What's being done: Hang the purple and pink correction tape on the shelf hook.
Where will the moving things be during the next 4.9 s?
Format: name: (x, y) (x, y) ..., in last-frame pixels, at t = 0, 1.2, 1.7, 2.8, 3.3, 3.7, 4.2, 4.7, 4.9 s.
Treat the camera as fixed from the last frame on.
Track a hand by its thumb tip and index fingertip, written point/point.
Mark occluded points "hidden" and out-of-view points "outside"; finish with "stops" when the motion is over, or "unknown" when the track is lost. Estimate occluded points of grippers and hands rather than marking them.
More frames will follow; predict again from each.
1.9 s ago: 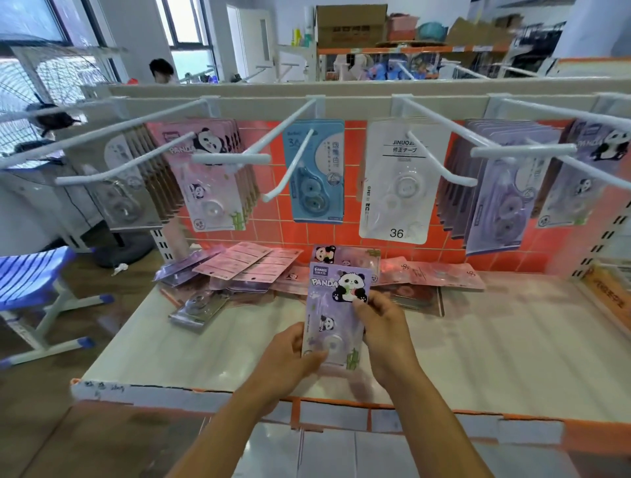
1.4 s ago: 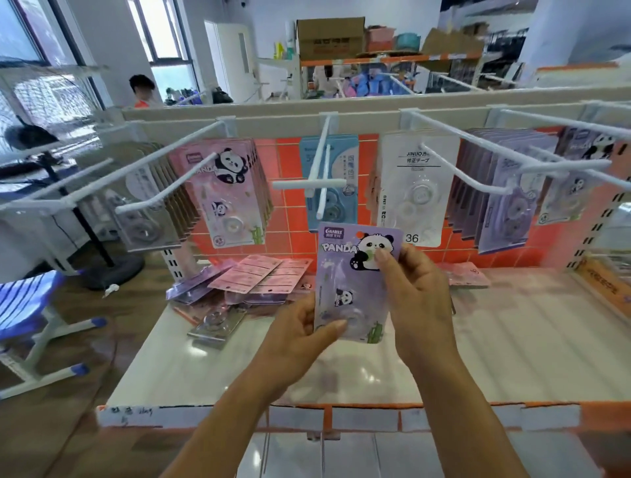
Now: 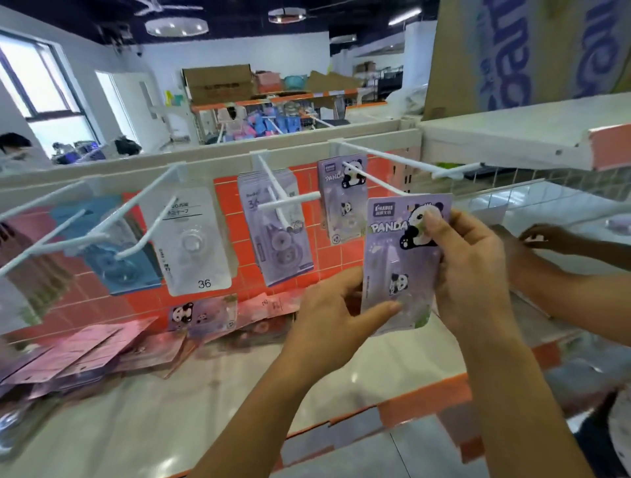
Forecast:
purple panda correction tape pack: (402, 263) (363, 219) (353, 197) stops
white correction tape pack: (288, 302) (288, 302) (288, 302) (297, 303) (309, 344) (280, 343) (276, 354) (222, 317) (188, 331)
gray correction tape pack: (246, 335) (246, 335) (246, 335) (249, 335) (258, 360) (221, 369) stops
left hand: (401, 302)/(390, 286) (361, 221)/(342, 222) (351, 239)/(336, 243) (263, 348)/(275, 322) (257, 332)/(284, 359) (276, 372)/(278, 349) (249, 390)/(254, 374) (222, 386)/(220, 359) (194, 358)/(204, 348)
right hand: (426, 212)/(417, 210) (372, 177)/(374, 186) (359, 188)/(369, 186) (305, 315)/(302, 300) (331, 349)/(318, 334) (326, 340)/(304, 332) (306, 318)/(306, 300) (268, 315)/(268, 306) (230, 356)/(236, 339)

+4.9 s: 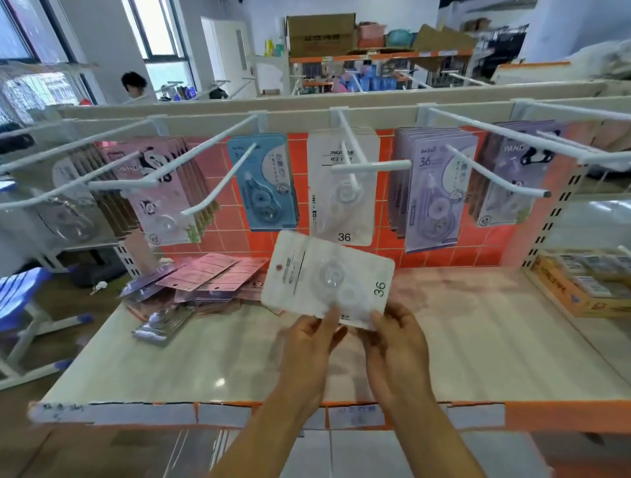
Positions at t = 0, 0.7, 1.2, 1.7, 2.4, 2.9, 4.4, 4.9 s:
white correction tape pack: (328, 280) (356, 261) (358, 249) (342, 196) stops
gray correction tape pack: (374, 324) (374, 324) (374, 324) (374, 324) (352, 313) (372, 333) outside outside
left hand: (342, 307)/(347, 300) (314, 281)/(327, 291) (318, 278)/(333, 292) (317, 210)/(319, 246) (350, 327)/(353, 338) (360, 374)/(377, 357) outside outside
right hand: (367, 313)/(371, 299) (383, 224)/(374, 215) (380, 200)/(372, 200) (358, 165)/(372, 164) (350, 322)/(380, 309) (377, 308)/(387, 315) outside outside

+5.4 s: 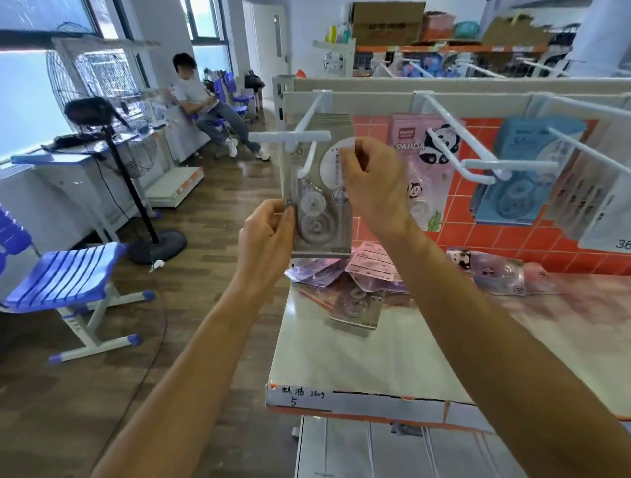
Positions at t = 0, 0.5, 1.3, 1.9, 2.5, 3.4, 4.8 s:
gray correction tape pack: (357, 306) (357, 306) (364, 331) (369, 310) (329, 250) (319, 192) (323, 181)
pink correction tape pack: (373, 261) (373, 261) (373, 261) (373, 261) (373, 261) (373, 261) (403, 307)
left hand: (289, 205)/(298, 204) (307, 252)/(310, 264) (345, 332)/(357, 338) (334, 344)/(345, 325) (305, 298)/(309, 269) (294, 228)/(300, 218) (384, 349)/(380, 329)
right hand: (345, 146)/(337, 153) (355, 245)/(351, 243) (357, 359)/(351, 334) (395, 272)/(384, 273) (365, 200)/(350, 217) (335, 150)/(329, 161) (449, 273)/(446, 267)

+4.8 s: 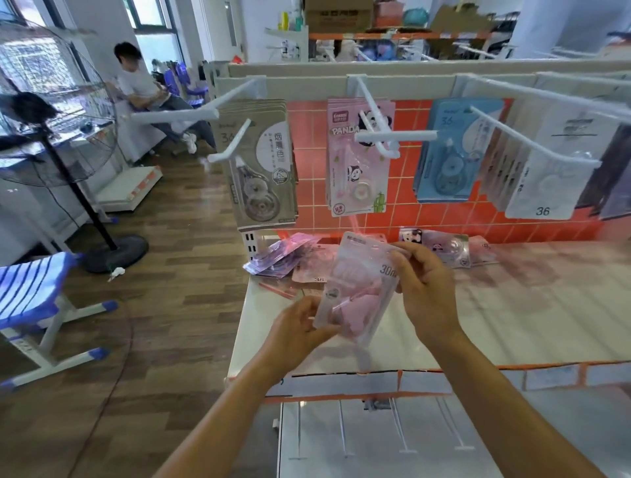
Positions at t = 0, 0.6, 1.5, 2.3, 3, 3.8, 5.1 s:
pink correction tape pack: (358, 288) (393, 338) (386, 468) outside (299, 458) (297, 423) (286, 397)
left hand: (339, 330)/(334, 311) (385, 381)/(378, 357) outside/(384, 475) outside (289, 451)/(290, 456) (287, 419)/(285, 423) (295, 455)/(296, 422)
right hand: (390, 249)/(386, 244) (425, 282)/(420, 278) (396, 446)/(394, 441) (316, 473)/(316, 472) (313, 436)/(310, 431) (306, 413)/(303, 406) (297, 444)/(292, 423)

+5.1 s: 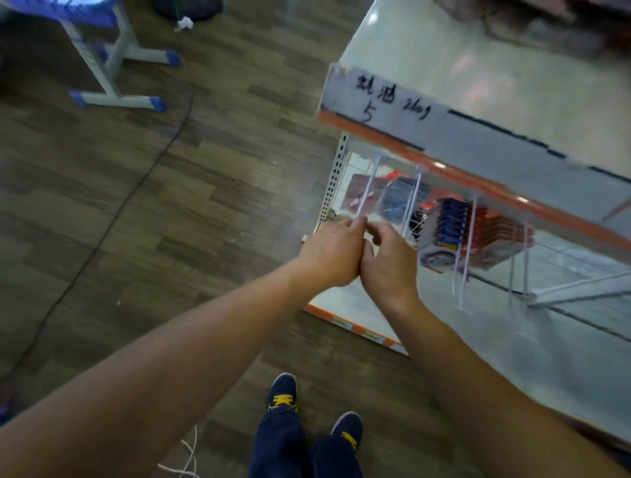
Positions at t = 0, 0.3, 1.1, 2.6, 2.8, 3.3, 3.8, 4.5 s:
pink correction tape pack: hidden outside outside outside outside (449, 222) (341, 289) (334, 278)
left hand: (354, 248)/(364, 219) (431, 218)/(438, 194) outside outside outside (400, 281)/(420, 229) (325, 310)/(335, 288) (323, 289)/(324, 272)
right hand: (363, 237)/(363, 215) (448, 198)/(445, 180) outside outside outside (568, 138)/(612, 109) (360, 268)/(366, 266) (355, 259)/(358, 257)

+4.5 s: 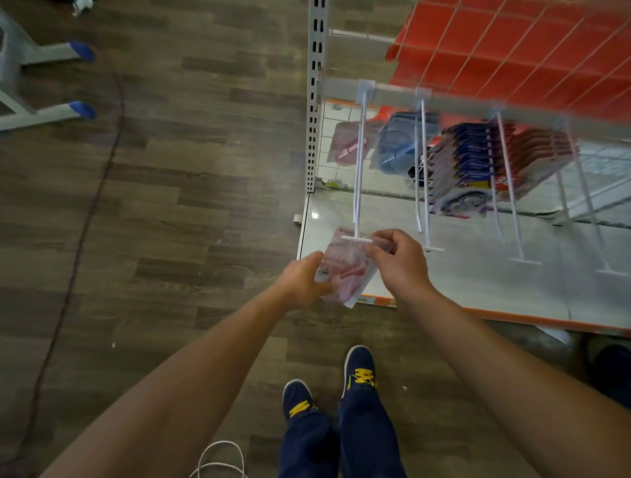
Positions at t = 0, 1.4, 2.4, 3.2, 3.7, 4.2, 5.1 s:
pink correction tape pack: (348, 267) (346, 245) (348, 244) (358, 136) (363, 137) hidden hidden
left hand: (338, 283)/(333, 262) (343, 261)/(338, 242) (339, 242)/(340, 236) (330, 139)/(337, 134) (354, 154)/(361, 132) (510, 164)/(498, 142) outside
right hand: (369, 238)/(371, 234) (376, 217)/(366, 213) (375, 212)/(368, 217) (385, 115)/(378, 127) (386, 138)/(385, 137) (530, 162)/(504, 153) outside

